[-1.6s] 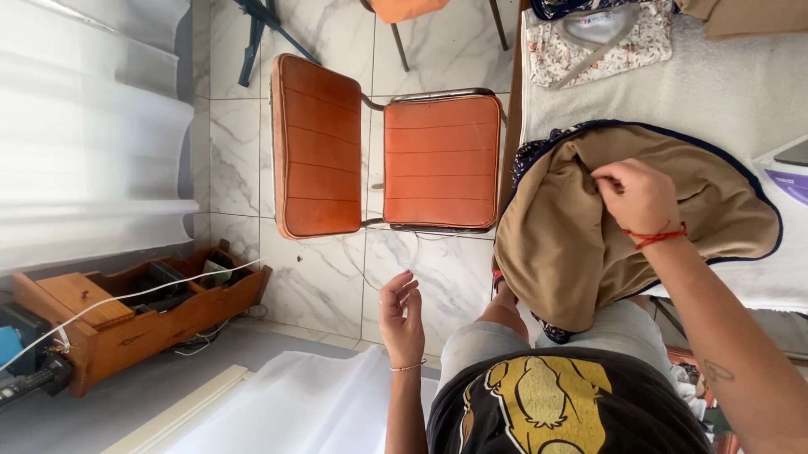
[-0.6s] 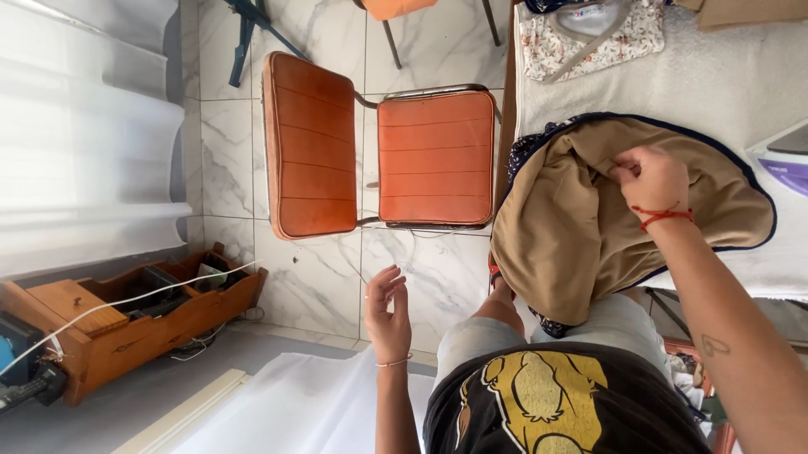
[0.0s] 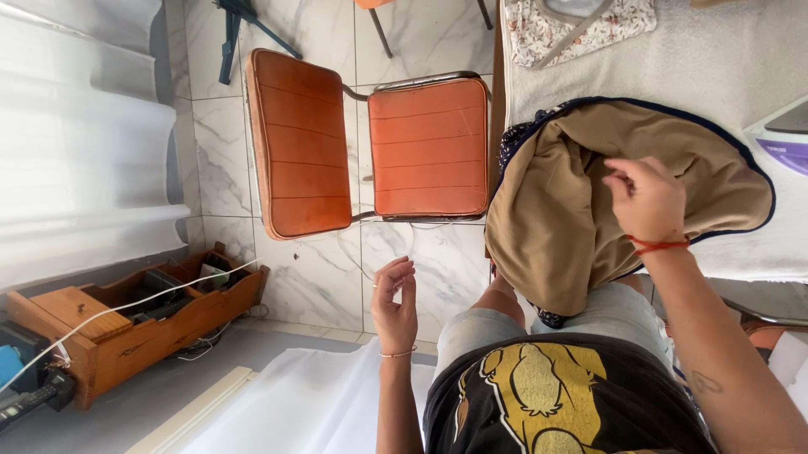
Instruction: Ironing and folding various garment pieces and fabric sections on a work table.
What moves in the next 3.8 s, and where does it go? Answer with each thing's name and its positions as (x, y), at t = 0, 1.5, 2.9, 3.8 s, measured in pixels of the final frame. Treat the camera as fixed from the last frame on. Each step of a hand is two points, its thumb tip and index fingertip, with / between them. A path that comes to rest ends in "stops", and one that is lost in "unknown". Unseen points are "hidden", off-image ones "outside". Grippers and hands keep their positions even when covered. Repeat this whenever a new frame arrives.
navy patterned blanket with tan lining: (609, 195) (609, 195) (609, 195) (632, 212)
left hand: (408, 278)/(413, 269) (393, 281)/(395, 271) (399, 290)/(402, 277) (501, 261)/(490, 257)
right hand: (610, 173)/(609, 162) (490, 254)/(486, 262) (491, 260)/(489, 260) (751, 201)/(760, 200)

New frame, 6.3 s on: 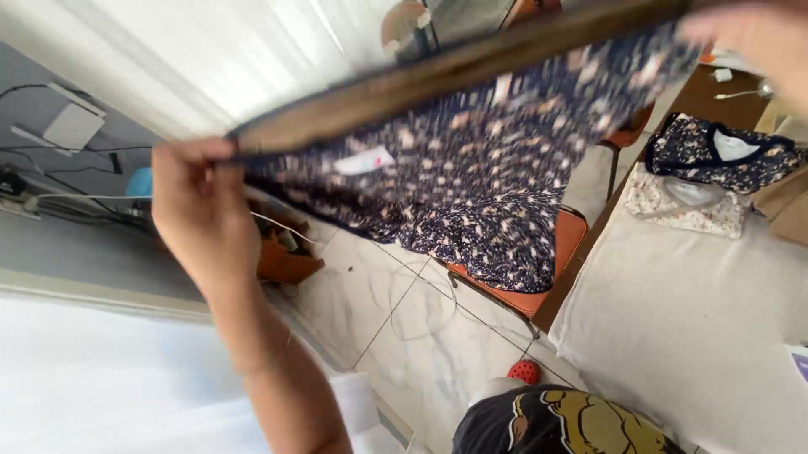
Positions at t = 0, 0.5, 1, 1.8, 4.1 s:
navy patterned blanket with tan lining: (473, 158) (556, 293) (757, 264) (705, 300) (709, 311)
purple and white iron: (799, 362) (799, 362) (799, 362) (799, 362) outside
left hand: (222, 156)/(225, 154) (356, 284)/(345, 272) (696, 166)/(713, 154) (565, 309)/(552, 309) (575, 307)/(570, 305)
right hand: (663, 96)/(664, 82) (756, 450)/(731, 433) unknown

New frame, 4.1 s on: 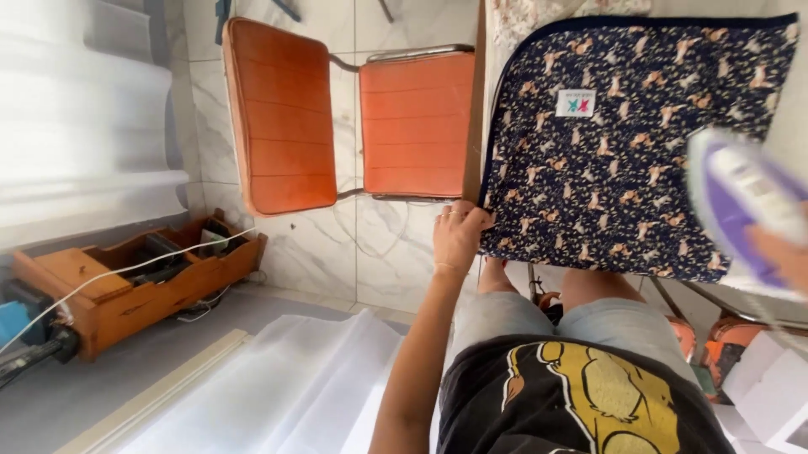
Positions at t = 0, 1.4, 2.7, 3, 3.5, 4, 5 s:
navy patterned blanket with tan lining: (625, 151) (623, 143) (617, 160) (620, 165) (614, 151) (610, 153) (656, 196)
purple and white iron: (751, 208) (543, 220) (631, 77) (630, 78) (622, 221) outside outside
left hand: (487, 216)/(481, 218) (472, 258)/(472, 264) (472, 258)/(471, 259) (472, 259)/(472, 260) (471, 255)/(469, 257) (475, 260)/(469, 253) (476, 286)/(501, 232)
right hand: (728, 240)/(772, 218) (536, 254)/(558, 238) (615, 86)/(644, 77) (607, 68)/(635, 60) (592, 237)/(592, 215) outside outside/(804, 256)

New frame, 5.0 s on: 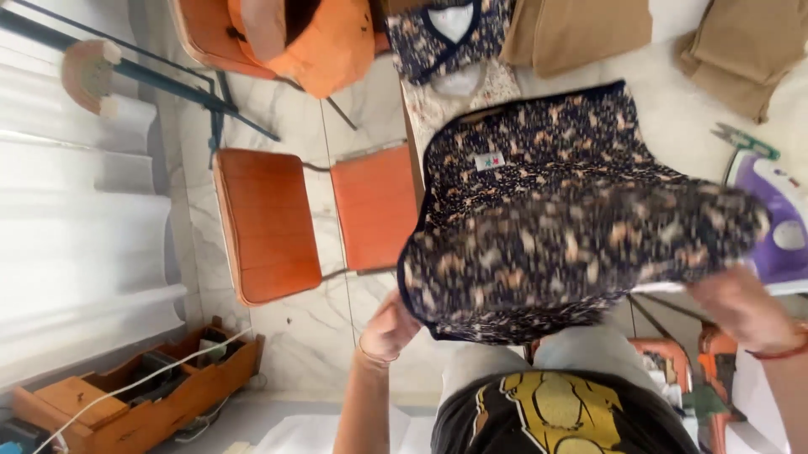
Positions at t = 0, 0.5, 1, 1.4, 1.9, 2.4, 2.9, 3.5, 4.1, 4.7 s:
navy patterned blanket with tan lining: (555, 227) (555, 272) (566, 70) (540, 149) (532, 150) (538, 156) (527, 150) (523, 142) (540, 151) (535, 138)
purple and white iron: (773, 217) (773, 217) (773, 217) (773, 217) (762, 229) (576, 136) (584, 240) (513, 254) (536, 271) (745, 241)
left hand: (417, 320)/(437, 275) (426, 276)/(444, 273) (350, 193)/(285, 80) (452, 264)/(446, 268) (467, 292)/(468, 282) (495, 294)/(505, 288) (455, 281)/(447, 279) (445, 287)/(443, 290) (445, 288)/(444, 290) (435, 204)/(422, 193)
right hand: (708, 282)/(686, 254) (733, 252)/(737, 247) unknown

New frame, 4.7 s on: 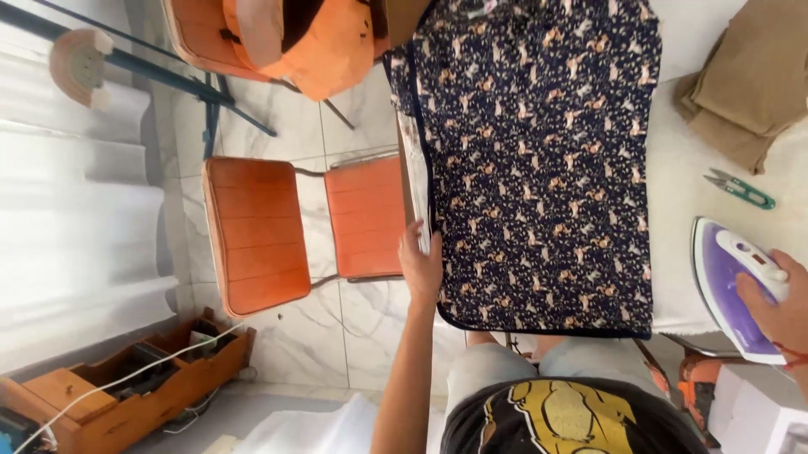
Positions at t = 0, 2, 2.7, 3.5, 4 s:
navy patterned blanket with tan lining: (540, 170) (567, 188) (539, 238) (534, 232) (526, 221)
purple and white iron: (742, 288) (739, 287) (739, 287) (739, 287) (767, 290)
left hand: (435, 236)/(422, 222) (353, 325)/(366, 337) (438, 310)/(436, 325) (431, 172)/(424, 168) (517, 250)/(522, 249)
right hand: (737, 275)/(767, 248) (803, 306)/(780, 296) (640, 330)/(645, 342) (640, 142)/(656, 131) (773, 248)/outside

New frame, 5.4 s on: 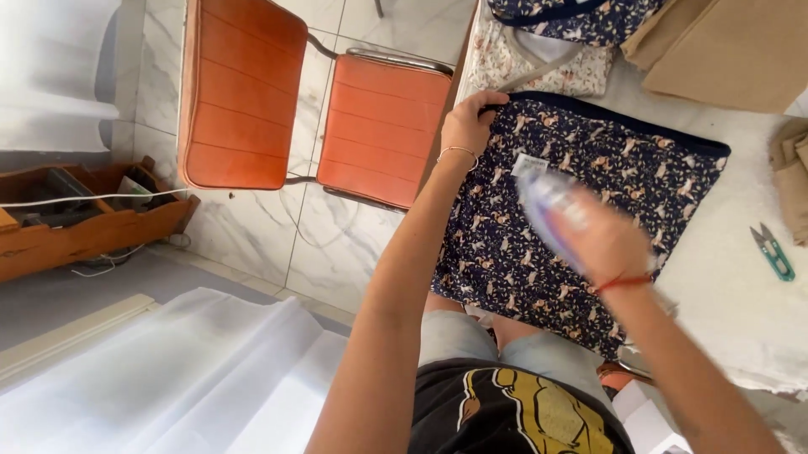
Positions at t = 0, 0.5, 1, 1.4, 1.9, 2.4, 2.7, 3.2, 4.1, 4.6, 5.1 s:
navy patterned blanket with tan lining: (568, 227) (574, 214) (561, 218) (563, 218) (549, 221) (558, 222) (564, 228) (560, 226) (569, 224) (572, 228) (572, 230)
purple and white iron: (566, 221) (627, 338) (738, 249) (581, 172) (543, 188) (538, 188) (554, 181) (635, 211) (631, 260) (604, 303) (518, 310)
left hand: (491, 114)/(506, 98) (520, 144)/(539, 143) (588, 351)/(616, 353) (441, 239)/(428, 237) (408, 246)/(409, 252) (416, 251)/(414, 259) (416, 251)/(415, 260) (436, 269)/(440, 267) (443, 268)/(450, 268) (428, 287)/(433, 292) (430, 284)/(428, 288)
right hand: (553, 210)/(563, 193) (601, 353)/(603, 318) (730, 256)/(757, 210) (557, 166)/(568, 133) (514, 199)/(514, 163) (506, 194)/(514, 159) (523, 194)/(530, 157) (631, 227)/(651, 183) (617, 257)/(642, 226) (589, 321)/(591, 287) (485, 334)/(487, 300)

